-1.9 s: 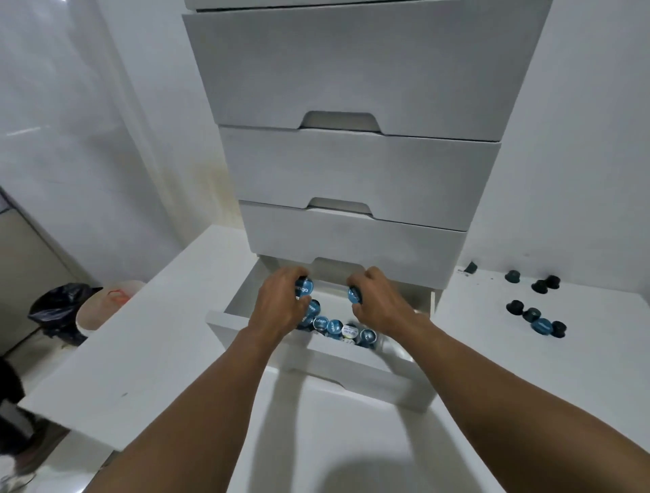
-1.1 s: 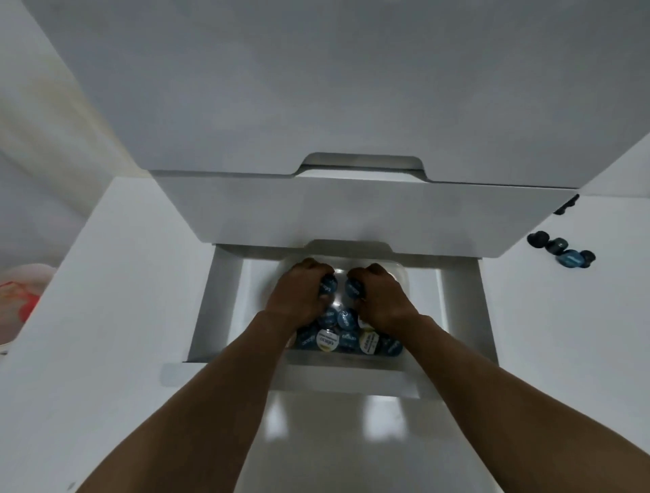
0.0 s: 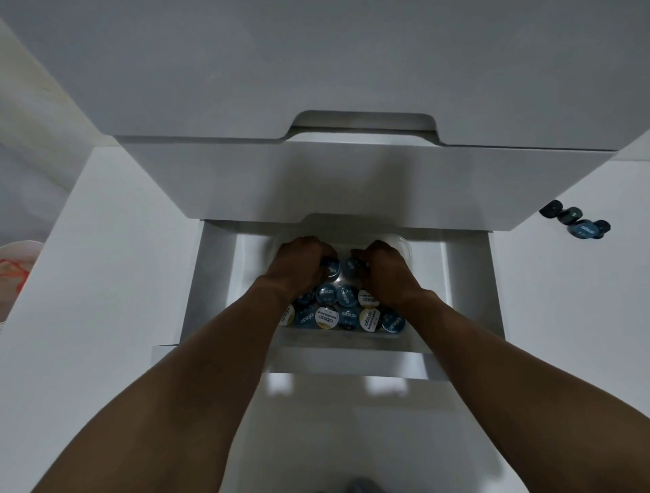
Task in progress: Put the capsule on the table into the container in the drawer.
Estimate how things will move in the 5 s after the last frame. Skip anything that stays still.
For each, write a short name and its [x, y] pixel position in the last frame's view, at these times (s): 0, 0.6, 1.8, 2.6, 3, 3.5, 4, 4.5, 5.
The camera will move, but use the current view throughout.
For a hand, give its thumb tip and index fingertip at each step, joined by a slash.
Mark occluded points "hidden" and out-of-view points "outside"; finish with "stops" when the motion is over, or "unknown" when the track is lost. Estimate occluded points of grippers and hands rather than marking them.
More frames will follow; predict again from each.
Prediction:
teal capsule with blue lid: [584, 230] [584, 230] [584, 230] [584, 230] [584, 230] [584, 230] [584, 230] [593, 231] outside
black capsule with blue lid: [601, 228] [601, 228] [601, 228] [601, 228] [601, 228] [601, 228] [601, 228] [606, 231] outside
left hand: [332, 268]/[336, 255] [326, 272]/[337, 259] [439, 315]/[418, 290] outside outside outside [600, 245]/[597, 219] [593, 239]/[589, 224] outside
right hand: [357, 265]/[354, 249] [354, 275]/[354, 267] [504, 304]/[502, 275] outside outside outside [630, 234]/[617, 218] [617, 233]/[605, 225] outside

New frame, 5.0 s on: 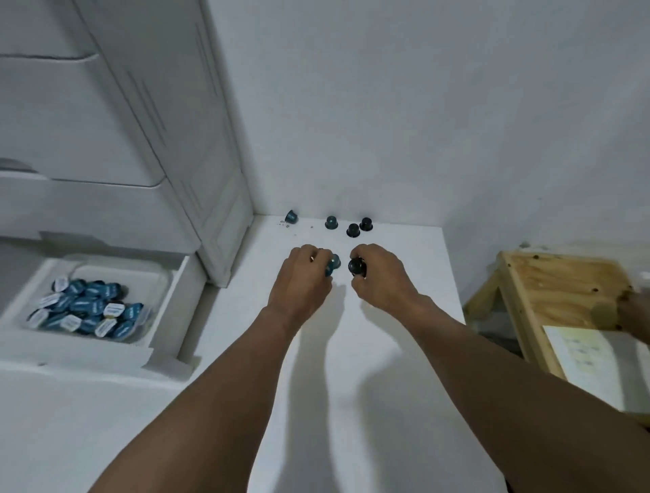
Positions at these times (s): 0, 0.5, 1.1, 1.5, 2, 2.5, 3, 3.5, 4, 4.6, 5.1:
teal capsule with blue lid: [331, 264] [263, 337] [16, 360] outside [7, 287] [99, 280] [123, 287] [129, 289] [128, 294] [122, 295] [122, 295]
black capsule with blue lid: [356, 266] [320, 337] [95, 342] outside [73, 282] [128, 287] [142, 287] [143, 288] [140, 296] stops
left hand: [320, 276]/[328, 260] [259, 358]/[254, 327] [1, 386]/outside outside outside/[4, 264] [90, 285]/[101, 262] [113, 294]/[128, 272] [121, 290]/[135, 275] [119, 289]/[136, 280] [106, 287]/[121, 270] [33, 282]/[37, 264]
right hand: [364, 274]/[356, 264] [317, 360]/[305, 316] [74, 371]/[54, 334] outside [59, 298]/[56, 264] [113, 296]/[121, 282] [132, 291]/[140, 273] [128, 290]/[139, 281] [134, 291]/[141, 290] [128, 285]/[139, 272] [100, 281]/[121, 264]

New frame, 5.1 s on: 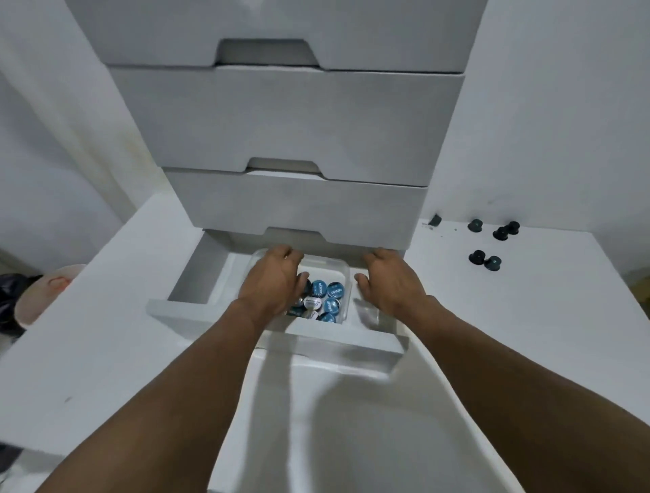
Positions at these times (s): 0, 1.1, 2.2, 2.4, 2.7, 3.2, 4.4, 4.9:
black capsule with blue lid: [477, 257] [477, 257] [477, 257] [477, 257] [479, 257] [477, 258] [613, 324] [392, 333]
teal capsule with white lid: [493, 263] [493, 263] [493, 263] [493, 263] [493, 261] [493, 264] outside [478, 313]
left hand: [304, 271]/[298, 255] [531, 357]/[522, 334] [509, 247]/[492, 238] [494, 247]/[481, 239] [484, 252]/[477, 242] [483, 254]/[475, 251] outside/[636, 335] [433, 371]/[398, 312]
right hand: [356, 272]/[362, 258] outside [551, 251]/[549, 246] [524, 250]/[523, 247] [498, 257]/[498, 254] [496, 262]/[501, 264] outside [492, 355]/[483, 308]

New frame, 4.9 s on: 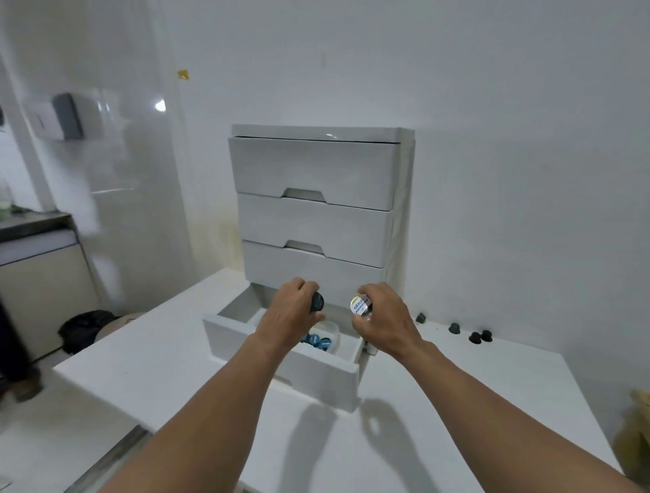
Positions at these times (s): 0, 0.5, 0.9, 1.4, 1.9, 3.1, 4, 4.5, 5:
black capsule with blue lid: [317, 302] [239, 290] [244, 289] [268, 305] [281, 308] [281, 313] [275, 302] hidden hidden
teal capsule with white lid: [362, 305] [282, 296] [281, 291] [292, 313] [292, 312] [290, 314] [282, 306] hidden hidden
left hand: [327, 314]/[317, 286] [237, 297]/[243, 278] [245, 291]/[248, 277] [265, 306]/[270, 296] [278, 310]/[283, 302] [272, 315]/[280, 314] [273, 307]/[275, 303] [276, 286]/[275, 277] [278, 298]/[279, 288]
right hand: [358, 317]/[358, 296] [278, 304]/[273, 288] [275, 295]/[274, 281] [288, 314]/[291, 303] [289, 312]/[294, 305] [289, 314]/[292, 317] [291, 308]/[298, 310] [303, 290]/[315, 281] [321, 305]/[336, 296]

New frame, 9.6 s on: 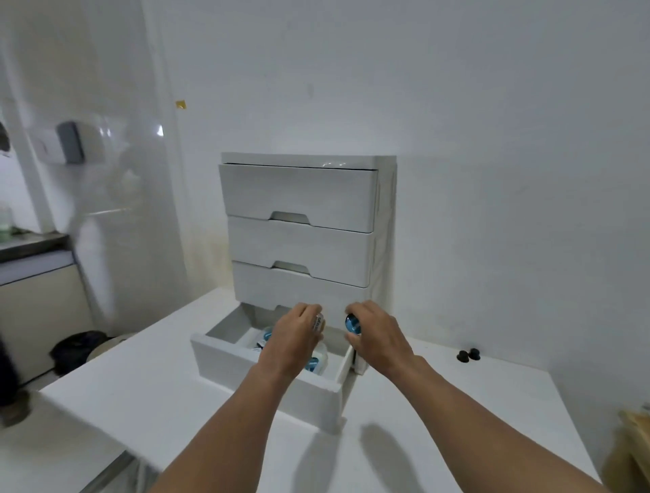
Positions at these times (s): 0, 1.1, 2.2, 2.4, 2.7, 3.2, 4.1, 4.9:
teal capsule with white lid: [319, 323] [253, 314] [284, 333] [286, 336] [285, 340] [281, 335] [275, 326] hidden
teal capsule with blue lid: [352, 324] [278, 318] [290, 334] [293, 336] [293, 337] [290, 339] [281, 329] hidden
left hand: [327, 333]/[324, 305] [251, 320]/[256, 309] [281, 336]/[288, 325] [282, 339]/[286, 331] [280, 340]/[284, 336] [273, 342]/[280, 340] [276, 320]/[276, 316] [267, 322]/[273, 313]
right hand: [347, 331]/[346, 311] [275, 327]/[277, 312] [290, 339]/[293, 337] [292, 341]/[296, 339] [293, 342]/[296, 341] [294, 341]/[295, 341] [293, 326]/[303, 321] [307, 336]/[322, 331]

